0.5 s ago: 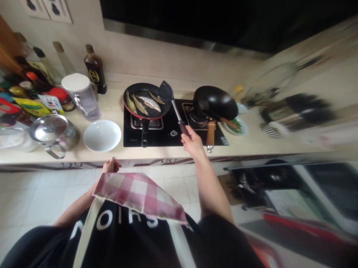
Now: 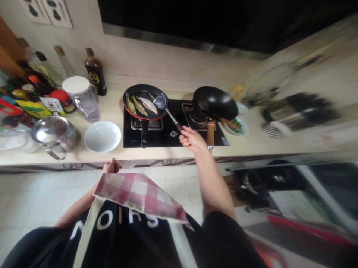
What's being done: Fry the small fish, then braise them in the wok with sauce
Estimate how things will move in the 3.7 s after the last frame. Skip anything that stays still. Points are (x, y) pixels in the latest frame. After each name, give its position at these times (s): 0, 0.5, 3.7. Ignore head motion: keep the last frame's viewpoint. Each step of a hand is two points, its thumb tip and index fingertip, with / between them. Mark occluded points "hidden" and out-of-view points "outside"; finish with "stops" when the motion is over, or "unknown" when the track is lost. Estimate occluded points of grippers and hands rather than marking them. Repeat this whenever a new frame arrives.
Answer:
black spatula with metal shaft: (170, 115) (165, 115) (161, 109)
right hand: (181, 132)/(182, 125) (178, 130)/(178, 125) (176, 131)/(174, 120)

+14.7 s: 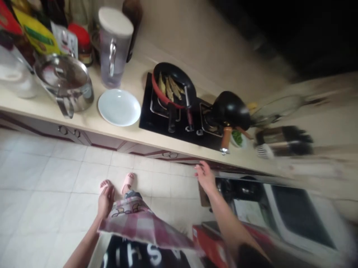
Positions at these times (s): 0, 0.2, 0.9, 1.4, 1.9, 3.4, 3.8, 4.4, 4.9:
red-rimmed frying pan: (173, 86) (173, 86) (178, 80) (185, 82) (189, 85) (196, 92) stops
small fish: (162, 84) (162, 84) (164, 78) (169, 81) (171, 84) (168, 90) stops
small fish: (169, 89) (169, 89) (171, 83) (176, 86) (178, 89) (175, 93) stops
small fish: (175, 88) (175, 88) (180, 81) (184, 83) (186, 86) (183, 90) stops
small fish: (181, 90) (181, 90) (189, 83) (192, 84) (189, 85) (182, 88) stops
left hand: (115, 190)/(117, 189) (129, 164)/(129, 163) (163, 107)/(164, 113) (170, 118)/(168, 117) (174, 122)/(171, 122) (133, 136)/(134, 130) (134, 138)/(131, 134) (135, 141)/(133, 136) (137, 142)/(134, 138)

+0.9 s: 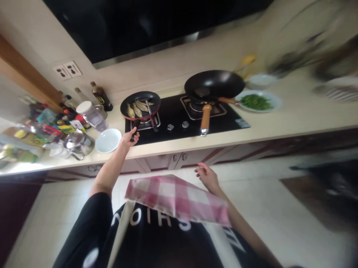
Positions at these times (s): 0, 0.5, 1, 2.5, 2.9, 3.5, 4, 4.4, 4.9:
left hand: (136, 128)/(137, 132) (144, 133)/(140, 134) (147, 134)/(143, 136) (133, 157)/(131, 153) (134, 159)/(132, 156) (137, 160)/(134, 157) stops
right hand: (197, 167)/(197, 165) (191, 158)/(191, 156) (187, 155)/(187, 154) (183, 145)/(182, 144) (185, 149)/(185, 147) (187, 150)/(187, 148) stops

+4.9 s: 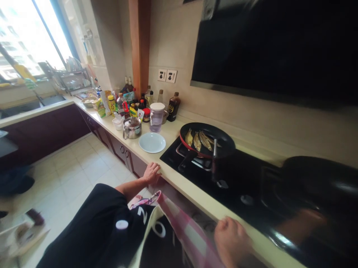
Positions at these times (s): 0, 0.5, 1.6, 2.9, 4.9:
black spatula with metal shaft: (215, 153) (215, 153) (215, 153) (215, 153) (233, 151)
left hand: (162, 174)/(161, 170) (163, 174)/(162, 170) (162, 175)/(162, 171) (160, 173)/(161, 169) (184, 161)/(185, 167)

